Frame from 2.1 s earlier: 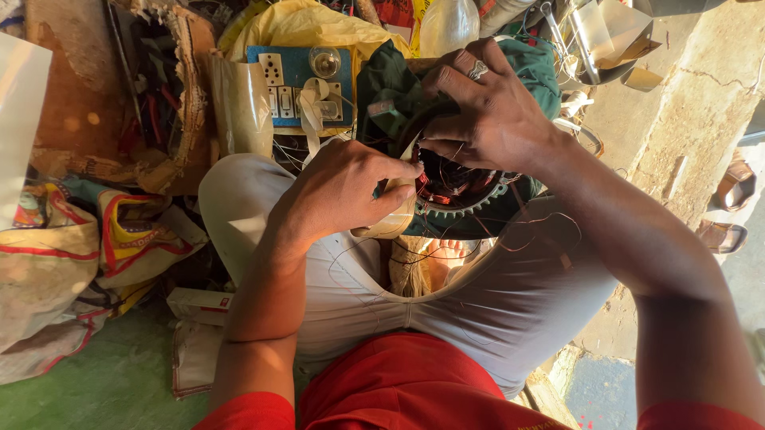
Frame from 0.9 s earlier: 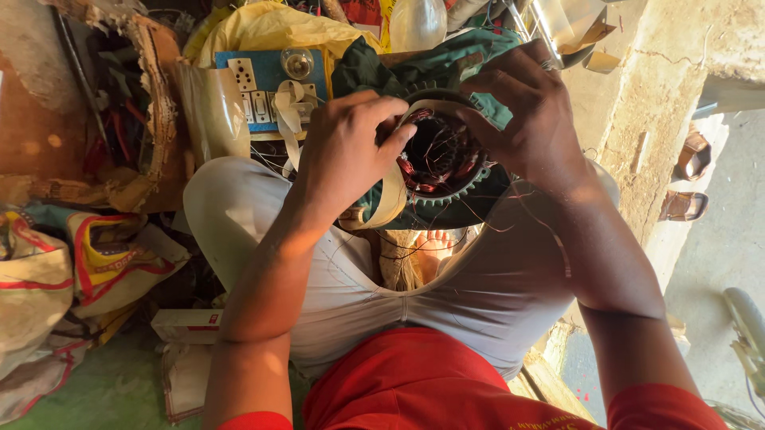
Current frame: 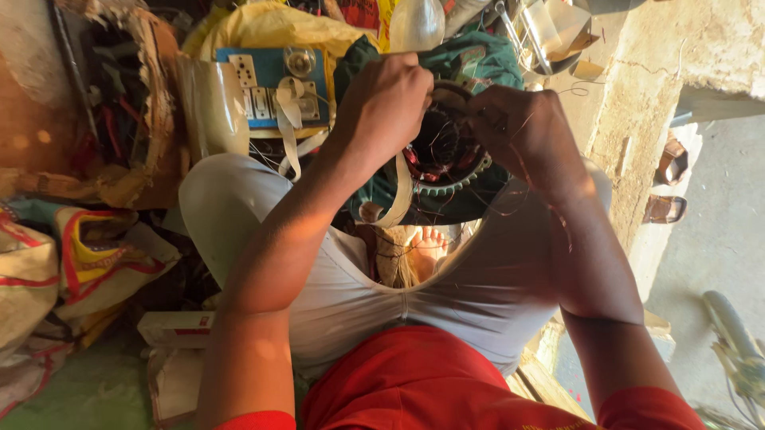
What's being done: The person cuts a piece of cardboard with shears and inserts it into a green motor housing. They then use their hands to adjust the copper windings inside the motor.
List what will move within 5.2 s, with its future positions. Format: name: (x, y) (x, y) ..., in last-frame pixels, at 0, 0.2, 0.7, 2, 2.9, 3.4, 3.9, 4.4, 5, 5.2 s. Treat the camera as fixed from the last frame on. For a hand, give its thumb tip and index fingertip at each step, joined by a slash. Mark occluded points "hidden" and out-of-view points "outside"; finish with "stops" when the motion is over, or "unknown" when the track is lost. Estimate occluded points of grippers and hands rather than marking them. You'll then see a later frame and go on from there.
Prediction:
tan cardboard strip: (400, 161) (404, 157) (405, 168) (408, 140) (410, 117) (406, 127) (403, 116) (400, 129) (546, 170) (549, 199)
left hand: (419, 90)/(416, 95) (430, 97)/(425, 96) (423, 87)/(423, 95) (409, 106)/(406, 100) (411, 109)/(397, 110) (405, 112)/(389, 121) (404, 115)/(384, 128) (394, 158)/(368, 158) (541, 203)/(531, 176) (569, 214)/(550, 192)
right hand: (476, 122)/(476, 114) (476, 116)/(479, 108) (477, 132)/(481, 128) (472, 102)/(482, 104) (473, 98)/(480, 95) (470, 100)/(476, 96) (474, 111)/(482, 106) (601, 152)/(634, 125) (473, 238)/(476, 239) (459, 249)/(462, 247)

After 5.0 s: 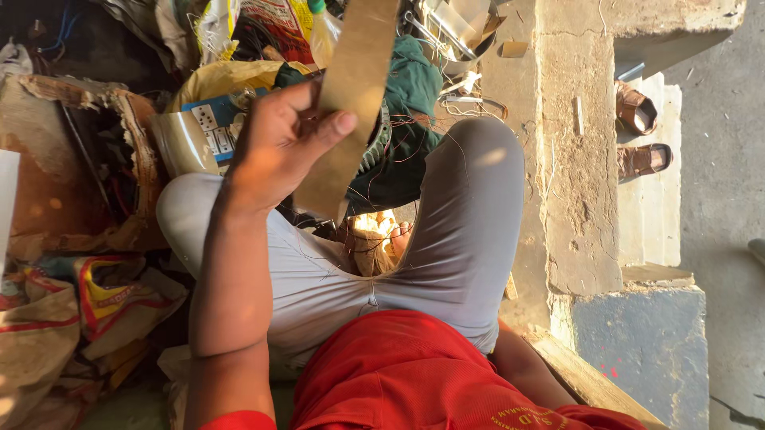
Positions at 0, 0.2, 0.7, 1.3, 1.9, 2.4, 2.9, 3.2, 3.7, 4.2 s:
tan cardboard strip: (353, 98) (381, 127) (418, 181) (434, 181) (384, 181) (323, 233) (329, 224) (324, 229) (318, 240) (326, 241)
large metal shears: hidden hidden hidden hidden (585, 249) (387, 267) (373, 247) (364, 253) (359, 258) (367, 253)
left hand: (350, 120)/(355, 110) (391, 131)/(390, 125) (397, 210)/(404, 194) (418, 219)/(424, 201) (372, 210)/(364, 172) (339, 248)/(304, 171) (332, 245)/(287, 150) (315, 248)/(258, 160) (321, 249)/(276, 152) (329, 253)/(282, 153)
right hand: (443, 231)/(446, 231) (431, 243)/(435, 241) (432, 258)/(436, 252) (431, 251)/(435, 240) (533, 308)/(557, 247) (390, 336)/(387, 278) (383, 328)/(379, 269) (375, 328)/(373, 277) (374, 335)/(363, 276) (381, 335)/(372, 275)

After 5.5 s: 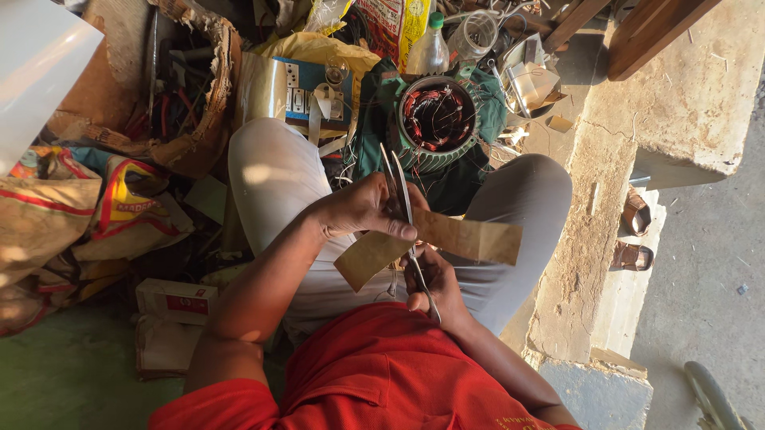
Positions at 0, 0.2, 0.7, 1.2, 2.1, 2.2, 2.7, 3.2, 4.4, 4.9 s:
tan cardboard strip: (448, 234) (442, 199) (418, 107) (375, 135) (398, 122) (400, 122) (394, 129) (458, 173) (410, 78) (412, 82)
large metal shears: (409, 239) (409, 225) (459, 220) (434, 205) (430, 208) (431, 206) (437, 204) (503, 131) (440, 180) (439, 181)
left hand: (410, 238)/(421, 218) (402, 205)/(400, 190) (401, 159)/(371, 145) (372, 181)/(359, 146) (412, 176)/(389, 127) (412, 175)/(390, 127) (400, 180)/(371, 124) (425, 214)/(430, 172) (427, 146)/(409, 90) (430, 148)/(413, 93)
right hand: (415, 306)/(405, 263) (411, 294)/(411, 255) (447, 285)/(449, 242) (421, 282)/(428, 218) (431, 272)/(417, 225) (431, 271)/(416, 225) (422, 260)/(426, 226) (444, 171)/(463, 158) (428, 235)/(422, 184) (429, 236)/(422, 185)

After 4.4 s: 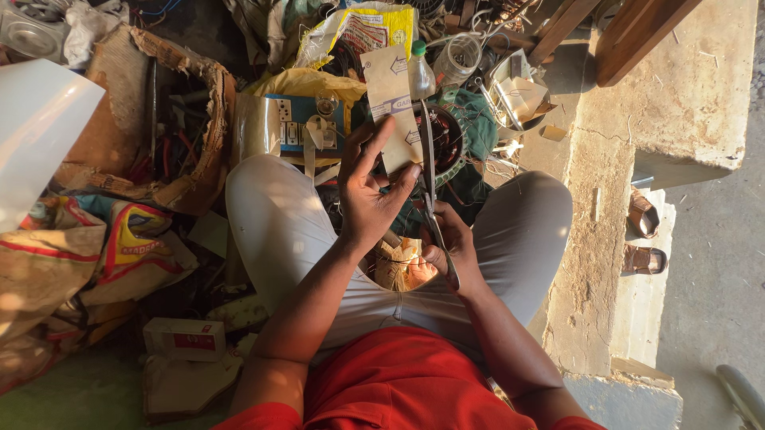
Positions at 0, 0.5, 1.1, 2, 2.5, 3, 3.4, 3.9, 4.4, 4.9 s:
tan cardboard strip: (393, 107) (396, 111) (408, 127) (388, 142) (405, 160) (409, 162) (411, 171) (404, 190) (406, 201) (411, 213)
large metal shears: (432, 201) (431, 202) (430, 204) (415, 200) (425, 204) (430, 197) (428, 191) (424, 195) (423, 196) (429, 195)
left hand: (415, 170)/(393, 119) (418, 172)/(396, 122) (423, 188)/(404, 134) (406, 175)/(394, 133) (420, 192)/(409, 145) (423, 194)/(411, 149) (426, 198)/(416, 153) (419, 220)/(410, 171) (418, 233)/(412, 183) (425, 249)/(417, 197)
right hand: (423, 257)/(416, 205) (423, 257)/(415, 205) (426, 262)/(416, 210) (410, 263)/(411, 213) (414, 267)/(410, 220) (420, 253)/(412, 212) (423, 254)/(412, 211) (425, 261)/(408, 213) (428, 260)/(409, 213) (435, 253)/(414, 208)

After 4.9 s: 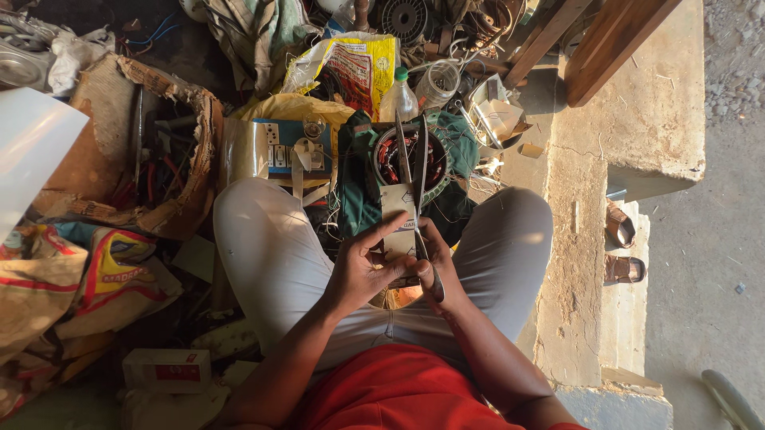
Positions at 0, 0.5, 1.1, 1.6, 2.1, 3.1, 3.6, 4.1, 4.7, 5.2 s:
tan cardboard strip: (399, 231) (358, 189) (356, 179) (420, 235) (419, 225) (371, 169) (381, 183) (387, 200) (377, 210) (388, 227)
large metal shears: (416, 213) (425, 222) (415, 241) (439, 205) (443, 187) (413, 246) stops
left hand: (414, 265)/(404, 215) (383, 228)/(345, 170) (388, 222)/(342, 156) (426, 262)/(402, 225) (409, 256)/(404, 245) (395, 218)/(366, 169) (401, 229)/(375, 180) (406, 243)/(380, 194) (387, 215)/(366, 175) (398, 230)/(374, 190)
right hand: (424, 269)/(401, 225) (419, 282)/(411, 234) (419, 307)/(415, 252) (415, 250)/(444, 217) (418, 242)/(435, 210) (418, 298)/(401, 250) (421, 295)/(399, 250) (420, 296)/(402, 251) (409, 304)/(398, 257) (413, 302)/(399, 256)

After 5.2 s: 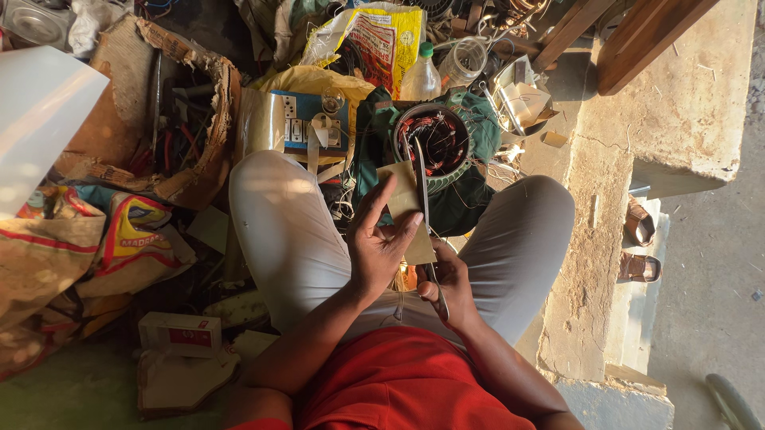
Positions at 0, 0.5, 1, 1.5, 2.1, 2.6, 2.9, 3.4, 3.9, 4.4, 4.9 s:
tan cardboard strip: (406, 213) (411, 227) (417, 235) (395, 223) (412, 251) (385, 257) (376, 238) (380, 218) (359, 184) stops
large metal shears: (427, 233) (428, 233) (431, 227) (443, 220) (473, 204) (455, 207) (468, 205) (457, 214) (422, 246) (415, 251) (411, 252)
left hand: (416, 216)/(395, 174) (421, 231)/(396, 186) (426, 244)/(407, 197) (404, 228)/(372, 182) (405, 265)/(406, 246) (373, 260)/(374, 248) (352, 232)/(342, 222) (395, 242)/(373, 212) (384, 221)/(345, 163) (381, 217)/(349, 161) (383, 216)/(348, 156)
right hand: (427, 291)/(413, 244) (430, 291)/(411, 247) (439, 289)/(415, 249) (420, 267)/(426, 232) (437, 249)/(460, 213) (424, 258)/(446, 219) (426, 248)/(447, 218) (423, 259)/(442, 224) (423, 307)/(418, 249) (411, 303)/(408, 252) (411, 304)/(406, 254)

